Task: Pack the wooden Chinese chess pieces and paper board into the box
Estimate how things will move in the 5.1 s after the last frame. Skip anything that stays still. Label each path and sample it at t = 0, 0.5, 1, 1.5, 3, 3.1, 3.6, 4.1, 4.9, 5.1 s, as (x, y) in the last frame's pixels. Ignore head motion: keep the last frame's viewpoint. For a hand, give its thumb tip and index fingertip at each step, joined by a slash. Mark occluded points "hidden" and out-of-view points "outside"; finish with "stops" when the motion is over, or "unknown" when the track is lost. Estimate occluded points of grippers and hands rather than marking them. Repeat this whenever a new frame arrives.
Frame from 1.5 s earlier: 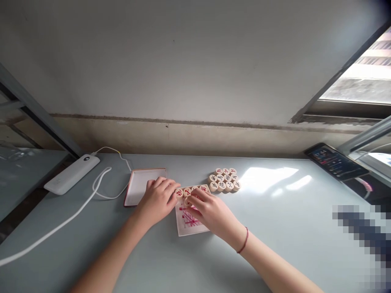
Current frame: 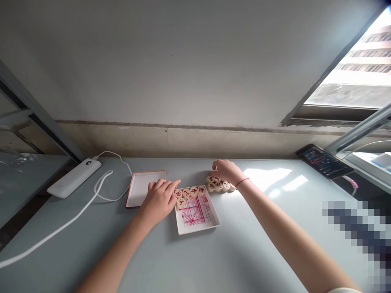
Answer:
red-character wooden chess piece: (216, 169) (205, 178) (213, 187) (199, 198) hidden hidden hidden hidden (189, 201) (189, 201)
red-character wooden chess piece: (223, 172) (223, 172) (223, 172) (223, 172) (223, 169) (222, 168) (221, 167) (215, 193) (198, 203) (197, 202)
red-character wooden chess piece: hidden (203, 181) (192, 201) (190, 202) hidden hidden hidden hidden hidden hidden
left hand: (171, 193)/(180, 184) (188, 194)/(190, 177) (191, 203)/(194, 203) (189, 204)/(191, 190) (194, 205)/(195, 187) (199, 207)/(196, 185) (208, 200)/(206, 176) (198, 202)/(204, 199) (193, 205)/(198, 188) (192, 206)/(197, 188)
right hand: (213, 173)/(213, 172) (203, 176)/(201, 174) (208, 187)/(207, 184) (202, 202)/(194, 197) (220, 173)/(220, 171) (219, 174)/(220, 171) (216, 166)/(215, 163) (215, 192)/(210, 192) (202, 205)/(198, 206) (203, 203)/(202, 208)

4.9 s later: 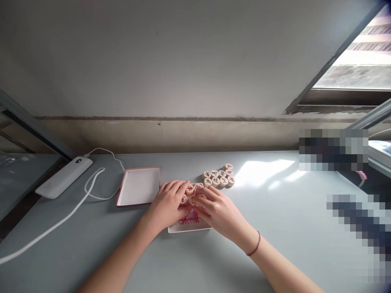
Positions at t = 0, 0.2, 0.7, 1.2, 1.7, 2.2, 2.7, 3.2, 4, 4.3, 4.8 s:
red-character wooden chess piece: (229, 167) (229, 167) (229, 167) (228, 166) (214, 193) (222, 184) (205, 200) (199, 196) (198, 193) stops
black-character wooden chess piece: (207, 174) (207, 174) (207, 174) (207, 174) (207, 174) (207, 174) (207, 174) (207, 174) (203, 173) (202, 173) (188, 197)
left hand: (188, 202)/(193, 184) (187, 203)/(192, 184) (195, 203)/(199, 185) (195, 201)/(196, 182) (207, 198)/(214, 188) (205, 203)/(204, 206) (183, 201)/(181, 184) (174, 201)/(178, 186) (180, 201)/(178, 185) (184, 208)/(179, 183) (180, 204)/(186, 200)
right hand: (196, 203)/(192, 204) (197, 200)/(196, 205) (230, 160)/(230, 163) (227, 167)/(229, 167) (207, 195)/(205, 198) (216, 187)/(214, 182) (207, 204)/(200, 203) (201, 197)/(203, 197) (207, 175)/(204, 177) (203, 172)/(203, 172) (183, 201)/(182, 198)

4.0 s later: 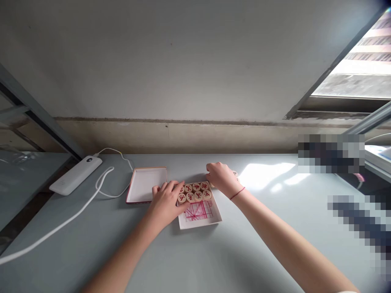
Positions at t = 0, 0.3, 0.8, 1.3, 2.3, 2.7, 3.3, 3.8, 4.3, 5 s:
open chess box with paper board: (198, 207) (199, 206) (201, 208) (201, 208) (192, 199) (193, 197) (196, 198) stops
black-character wooden chess piece: (208, 173) (208, 174) (198, 193) (205, 188) (189, 197) (185, 196) stops
black-character wooden chess piece: (220, 173) (220, 173) (220, 173) (220, 173) (220, 173) (220, 173) (220, 173) (219, 172) (208, 177) (216, 184)
black-character wooden chess piece: hidden hidden (191, 199) (187, 208) (181, 199) hidden hidden hidden hidden hidden
left hand: (188, 199)/(186, 184) (192, 206)/(187, 182) (190, 201)/(195, 197) (188, 217)/(184, 214) (181, 215)/(186, 187) (182, 213)/(188, 180) (182, 213)/(185, 183) (184, 214)/(186, 182) (196, 197)/(197, 174) (189, 200)/(190, 204)
right hand: (213, 175)/(209, 177) (209, 172)/(209, 172) (194, 197)/(192, 195) (202, 187)/(199, 187) (192, 200)/(185, 201) (188, 201)/(184, 203) (207, 181)/(204, 183) (216, 173)/(216, 169) (204, 177)/(203, 170) (211, 184)/(211, 182)

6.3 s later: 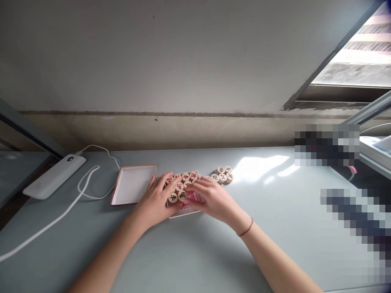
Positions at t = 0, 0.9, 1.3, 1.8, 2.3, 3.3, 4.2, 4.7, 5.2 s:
open chess box with paper board: (185, 196) (192, 199) (192, 199) (192, 199) (192, 199) (189, 198) stops
black-character wooden chess piece: (221, 169) (220, 166) (207, 187) (214, 181) (210, 186) hidden (191, 196) stops
black-character wooden chess piece: (228, 169) (228, 169) (228, 169) (228, 169) (228, 169) (228, 169) (223, 175) (218, 185) (217, 187)
black-character wooden chess piece: hidden hidden hidden (185, 185) (195, 195) hidden hidden hidden hidden
left hand: (179, 201)/(181, 179) (179, 201)/(181, 178) (200, 195)/(207, 185) (186, 188)/(187, 188) (192, 198)/(191, 199) (189, 201)/(187, 178) unknown
right hand: (188, 196)/(190, 194) (217, 168)/(216, 164) (202, 194)/(196, 185) (210, 183)/(207, 179) (206, 190)/(202, 183) (203, 190)/(203, 185) (219, 174)/(221, 164) (214, 187)/(215, 173) (214, 192)/(214, 183)

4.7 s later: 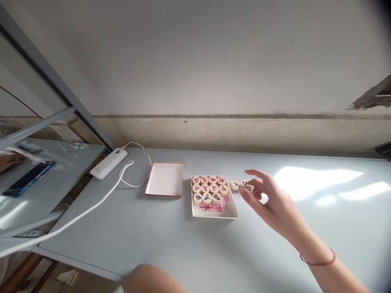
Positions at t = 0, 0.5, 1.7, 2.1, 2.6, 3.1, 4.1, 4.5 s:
black-character wooden chess piece: (247, 188) (246, 190) (243, 189) (239, 194) (227, 199) (226, 195) stops
black-character wooden chess piece: (235, 186) (235, 186) (235, 186) (235, 186) (235, 186) (235, 186) (236, 182) (219, 202)
right hand: (243, 190)/(244, 175) (243, 194)/(242, 186) (240, 188)/(240, 186) (233, 196)/(231, 194) (229, 203)/(226, 203) (235, 191)/(231, 190) (236, 185)/(230, 179) (211, 207)/(211, 200)

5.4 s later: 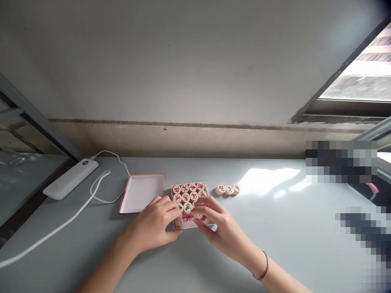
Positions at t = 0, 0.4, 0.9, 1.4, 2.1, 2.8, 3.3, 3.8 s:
black-character wooden chess piece: (199, 214) (190, 220) (182, 217) stops
black-character wooden chess piece: (221, 188) (221, 188) (221, 188) (221, 188) (202, 210) (211, 206) (194, 218) (190, 217)
black-character wooden chess piece: hidden hidden hidden hidden (197, 209) (192, 218) hidden hidden
left hand: (177, 227)/(179, 227) (178, 226)/(178, 220) (172, 222)/(180, 218) (180, 221)/(185, 218) (192, 221)/(196, 203) (190, 221)/(192, 223) (188, 225)/(188, 213) (182, 224)/(183, 219)
right hand: (200, 219)/(190, 216) (191, 226)/(185, 221) (183, 227)/(185, 226) (227, 186)/(223, 177) (195, 214)/(195, 205) (204, 210)/(202, 203) (194, 223)/(193, 222) (196, 223)/(191, 227)

